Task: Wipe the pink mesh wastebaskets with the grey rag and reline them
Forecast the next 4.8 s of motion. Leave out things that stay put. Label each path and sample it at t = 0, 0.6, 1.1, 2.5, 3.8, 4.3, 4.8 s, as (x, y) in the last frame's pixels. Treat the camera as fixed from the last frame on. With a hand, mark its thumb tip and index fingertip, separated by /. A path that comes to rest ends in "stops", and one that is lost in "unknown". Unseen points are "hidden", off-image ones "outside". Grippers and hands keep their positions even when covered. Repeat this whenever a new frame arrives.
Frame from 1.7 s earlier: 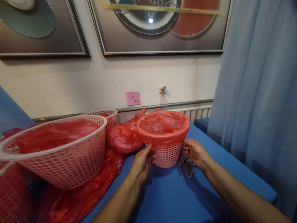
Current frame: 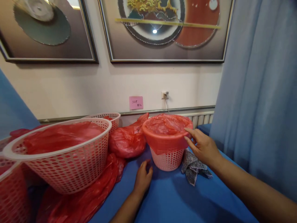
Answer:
pink mesh wastebasket with red liner folded over rim: (167, 142) (171, 130) (192, 118) (185, 121) (189, 123) stops
pink mesh wastebasket: (65, 156) (65, 156) (65, 156) (65, 156) (65, 156) (65, 156) (76, 157)
puffy red plastic bag: (63, 137) (63, 137) (63, 137) (63, 137) (63, 137) (63, 137) (72, 139)
left hand: (152, 166)/(152, 159) (153, 172)/(156, 172) (153, 171)/(156, 172) (153, 173)/(156, 173) (151, 183)/(154, 175) (88, 162)/(86, 148) (79, 160)/(79, 157)
right hand: (186, 137)/(183, 128) (188, 121)/(191, 122) (200, 118)/(201, 117) (187, 118)/(190, 114) (161, 182)/(158, 176) (161, 184)/(157, 181) (161, 185)/(157, 181)

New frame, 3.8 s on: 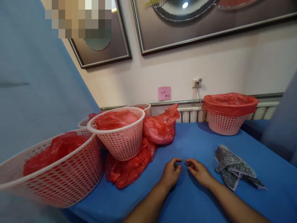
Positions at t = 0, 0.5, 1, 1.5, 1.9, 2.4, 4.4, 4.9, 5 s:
pink mesh wastebasket: (119, 134) (119, 134) (122, 133) (121, 131) (153, 127) (205, 134) (224, 149) (201, 140) (200, 140)
puffy red plastic bag: (117, 120) (117, 120) (118, 119) (117, 117) (152, 115) (204, 131) (197, 134) (136, 125) (133, 130)
left hand: (179, 166)/(182, 161) (130, 138)/(128, 128) (124, 135)/(124, 133) (122, 131)/(120, 131) (150, 139)/(148, 140) (192, 160)/(199, 163) (181, 103)/(174, 103) (134, 105)/(131, 105) (133, 116)/(132, 115)
right hand: (188, 168)/(185, 162) (188, 170)/(184, 166) (188, 170)/(183, 166) (188, 171)/(184, 168) (200, 153)/(197, 150) (251, 152)/(241, 137) (225, 154)/(231, 145) stops

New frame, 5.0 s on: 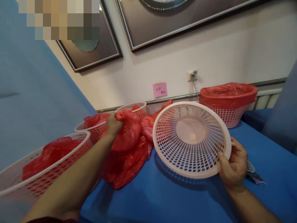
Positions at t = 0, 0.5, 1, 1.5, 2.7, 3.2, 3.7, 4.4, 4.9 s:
pink mesh wastebasket: (192, 139) (189, 140) (195, 141) (190, 133) (188, 130) stops
puffy red plastic bag: (125, 132) (122, 133) (119, 134) stops
grey rag: (254, 174) (254, 174) (254, 174) (254, 174) (253, 167) (220, 170) (222, 204) (223, 203) (208, 190)
left hand: (124, 117)/(122, 117) (136, 132)/(130, 121) (189, 138)/(190, 132) (184, 151)/(185, 147) (177, 150)/(177, 146) (177, 151)/(178, 146) (177, 151)/(178, 146) stops
right hand: (218, 153)/(224, 143) (216, 153)/(224, 147) (188, 178)/(187, 175) (236, 151)/(246, 144) (259, 151)/(254, 147) (253, 141)/(247, 145) (259, 140)/(254, 147) (216, 186)/(212, 184) outside/(211, 204)

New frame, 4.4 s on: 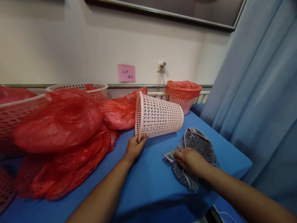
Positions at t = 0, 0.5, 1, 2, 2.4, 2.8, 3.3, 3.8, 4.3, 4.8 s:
grey rag: (195, 155) (182, 153) (184, 158) (187, 156) (184, 162) (179, 160) (183, 162) (151, 150) (166, 145) (171, 145)
left hand: (148, 137)/(147, 134) (148, 138)/(148, 135) (149, 138)/(148, 135) (149, 138)/(149, 135) (149, 139)/(149, 136) (149, 140)/(150, 136) (149, 139)/(150, 136) (147, 137)/(148, 134) (147, 138)/(148, 134) (153, 143)/(153, 135)
right hand: (178, 159)/(175, 159) (188, 192)/(176, 173) (187, 196)/(179, 183) (202, 143)/(202, 138) (194, 149)/(194, 148) (193, 163)/(194, 159) (206, 191)/(193, 181) (178, 137)/(175, 132) (184, 145)/(181, 142) (180, 155)/(174, 145)

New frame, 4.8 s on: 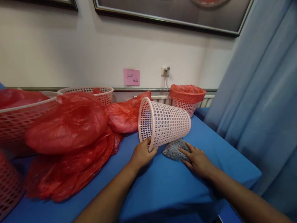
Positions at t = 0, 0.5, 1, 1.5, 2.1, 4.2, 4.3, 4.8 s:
pink mesh wastebasket: (163, 124) (165, 123) (162, 123) (161, 123) (161, 124) (159, 127) (158, 126) (162, 124)
grey rag: (176, 151) (196, 115) (190, 116) (188, 116) (175, 122) (188, 124) (182, 120) (175, 122)
left hand: (156, 147)/(157, 139) (164, 138)/(165, 133) (162, 145)/(164, 141) (160, 150)/(166, 140) (163, 147)/(165, 142) (159, 157)/(168, 143) (160, 155)/(170, 143) (160, 145)/(163, 141)
right hand: (184, 161)/(178, 149) (196, 127)/(202, 115) (186, 124)/(188, 117) (186, 127)/(186, 119) (179, 135)/(178, 125) (185, 126)/(186, 120) (181, 132)/(182, 122) (179, 136)/(178, 126)

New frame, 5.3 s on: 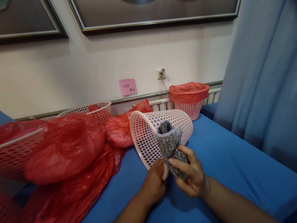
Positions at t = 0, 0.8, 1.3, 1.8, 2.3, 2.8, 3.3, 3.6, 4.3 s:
grey rag: (171, 147) (165, 150) (184, 131) (194, 131) (180, 130) (172, 145) (197, 130) (168, 149) (172, 144)
left hand: (168, 173)/(176, 158) (167, 169)/(166, 155) (164, 176)/(171, 158) (163, 178)/(174, 157) (162, 176)/(175, 158) (168, 172)/(175, 162) (167, 171)/(172, 158) (167, 175)/(173, 156) (164, 174)/(174, 156)
right hand: (179, 169)/(171, 156) (177, 175)/(165, 164) (186, 143)/(185, 132) (191, 132)/(191, 126) (186, 146)/(185, 133) (181, 168)/(172, 154) (193, 132)/(194, 125) (177, 173)/(169, 158) (179, 163)/(173, 150)

